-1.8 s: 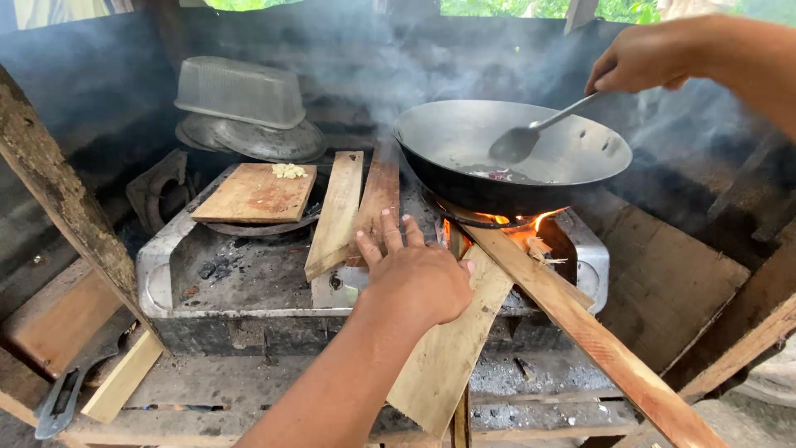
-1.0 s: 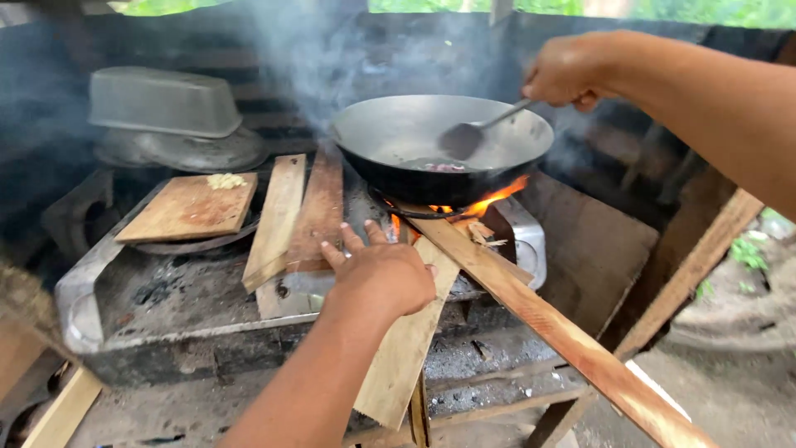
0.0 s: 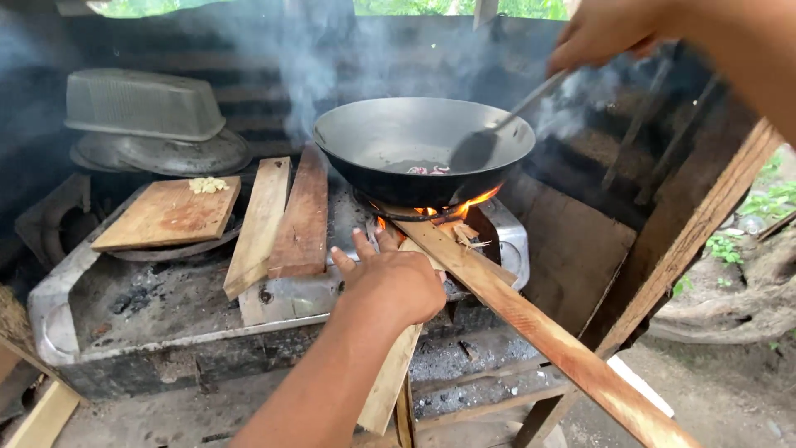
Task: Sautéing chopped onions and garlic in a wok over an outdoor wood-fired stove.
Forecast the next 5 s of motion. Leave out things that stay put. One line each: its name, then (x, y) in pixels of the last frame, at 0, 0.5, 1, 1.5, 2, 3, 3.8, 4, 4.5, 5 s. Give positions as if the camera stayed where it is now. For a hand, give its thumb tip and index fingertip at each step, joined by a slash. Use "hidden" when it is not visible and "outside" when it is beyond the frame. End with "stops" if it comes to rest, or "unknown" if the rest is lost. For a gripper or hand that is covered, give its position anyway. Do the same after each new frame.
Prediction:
metal spatula: (500, 127) (500, 141) (451, 148) (477, 139) (480, 145) (484, 142) (468, 152) (472, 134) (484, 140) (487, 147)
left hand: (437, 277)/(408, 261) (440, 275)/(410, 249) (411, 255)/(369, 211) (383, 262)/(342, 219) (370, 258)/(340, 222) (354, 260)/(337, 221) stops
right hand: (555, 67)/(565, 67) (540, 118)/(547, 127) (504, 113)/(500, 112) (534, 101)/(539, 97) (523, 128)/(517, 135) (532, 94)/(544, 106) (513, 104)/(509, 104) (534, 81)/(532, 79) (509, 100)/(513, 111) (538, 78)/(535, 76)

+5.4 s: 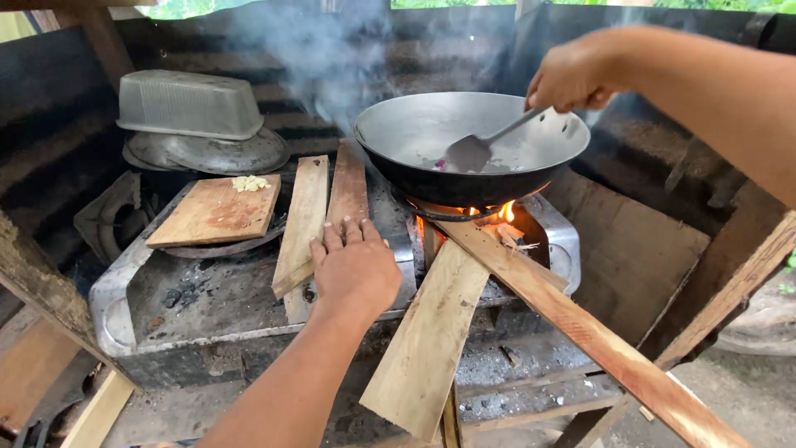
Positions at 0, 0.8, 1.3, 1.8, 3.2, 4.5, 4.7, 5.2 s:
metal spatula: (490, 139) (497, 152) (513, 128) (473, 144) (441, 134) (452, 148) (467, 123) (492, 138)
left hand: (382, 249)/(360, 220) (383, 259)/(361, 221) (383, 261)/(362, 222) (385, 260)/(362, 221) (387, 264)/(360, 223) stops
right hand: (542, 106)/(537, 114) (549, 93)/(552, 97) (556, 85)/(560, 101) (520, 92)/(522, 94) (494, 95)/(490, 94) (498, 116)/(488, 119) (521, 88)/(509, 89) (559, 59)/(569, 63)

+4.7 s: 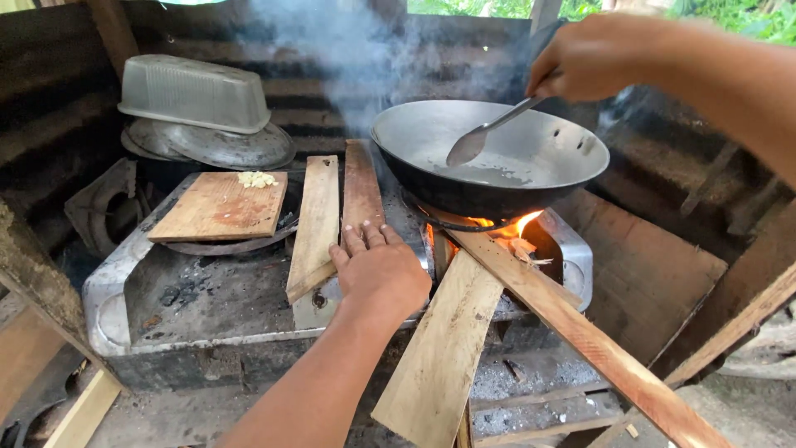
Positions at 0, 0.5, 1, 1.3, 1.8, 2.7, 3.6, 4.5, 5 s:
metal spatula: (488, 127) (512, 144) (500, 136) (478, 139) (545, 125) (482, 128) (497, 125) (451, 141) (540, 151)
right hand: (547, 95)/(533, 94) (588, 67)/(595, 71) (547, 89)/(548, 99) (518, 100)/(523, 114) (615, 73)/(603, 74) (538, 95)/(530, 93) (561, 80)/(557, 77) (498, 111)/(497, 119) (602, 80)/(603, 82)

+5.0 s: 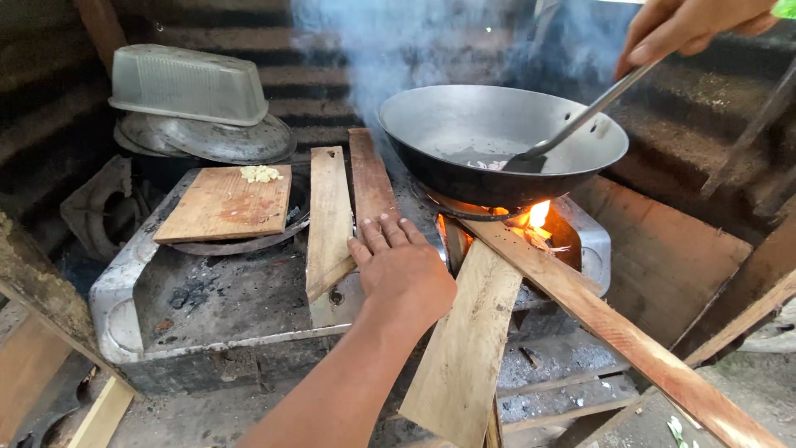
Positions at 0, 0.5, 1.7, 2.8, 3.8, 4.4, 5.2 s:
metal spatula: (555, 141) (525, 134) (542, 148) (554, 177) (553, 146) (501, 135) (507, 124)
wide pale wooden plank: (464, 343) (464, 343) (467, 328) (490, 305) (490, 316) stops
left hand: (428, 272)/(397, 218) (435, 273)/(400, 217) (495, 435)/(443, 329) (511, 375)/(473, 314) (525, 318)/(490, 289) (422, 271)/(411, 238) (396, 288)/(393, 228)
right hand: (622, 67)/(622, 70) (586, 90)/(581, 104) (635, 133)/(626, 129) (638, 179)/(610, 161) (617, 111)/(612, 104) (552, 123)/(556, 129) (573, 91)/(571, 85)

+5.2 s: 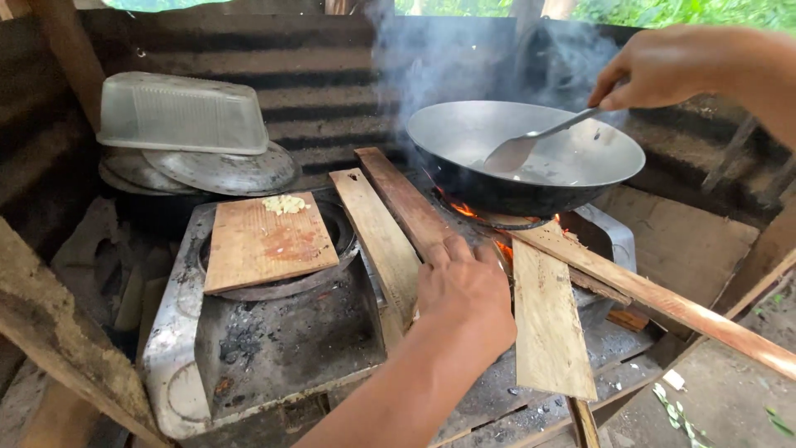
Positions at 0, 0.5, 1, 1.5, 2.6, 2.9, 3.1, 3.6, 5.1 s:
metal spatula: (537, 137) (506, 151) (546, 156) (557, 141) (524, 134) (563, 132) (586, 153) (522, 149) (366, 165)
left hand: (492, 306)/(470, 246) (492, 318)/(468, 242) (500, 306)/(471, 253) (500, 310)/(471, 254) (511, 304)/(482, 252) (515, 302)/(489, 266) (510, 304)/(485, 272) (529, 307)/(484, 275) (246, 256)/(242, 265)
right hand: (605, 106)/(596, 101) (580, 114)/(576, 109) (608, 112)/(610, 128) (631, 101)/(623, 98) (608, 96)/(601, 94) (616, 87)/(620, 76) (643, 101)/(649, 106) (593, 119)/(587, 119) (469, 160)/(469, 183)

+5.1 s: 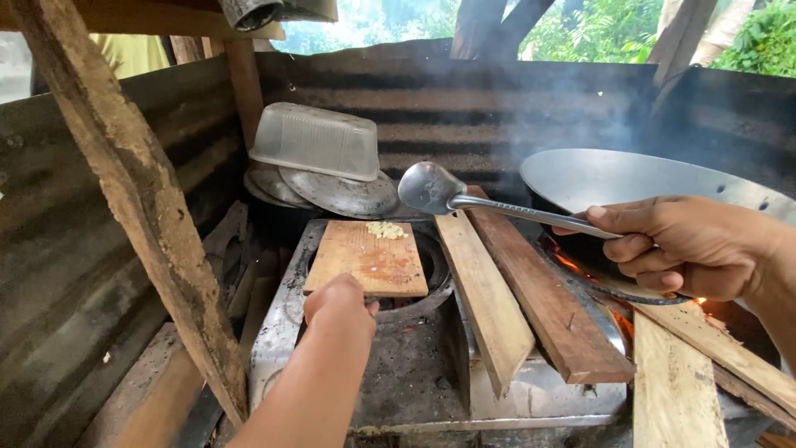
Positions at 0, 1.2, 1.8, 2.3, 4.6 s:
metal spatula: (479, 203) (714, 170) (732, 158) (713, 182) hidden
wooden cutting board: (367, 258) (610, 166) (634, 180) (631, 182) (335, 260)
chopped garlic: (386, 230) (631, 166) (652, 233) stops
left hand: (350, 270)/(345, 278) (573, 141)/(568, 153) (601, 153)/(581, 166) (597, 155)/(581, 168) (314, 276)/(303, 276)
right hand: (594, 212)/(590, 236) outside/(793, 269) outside outside unknown

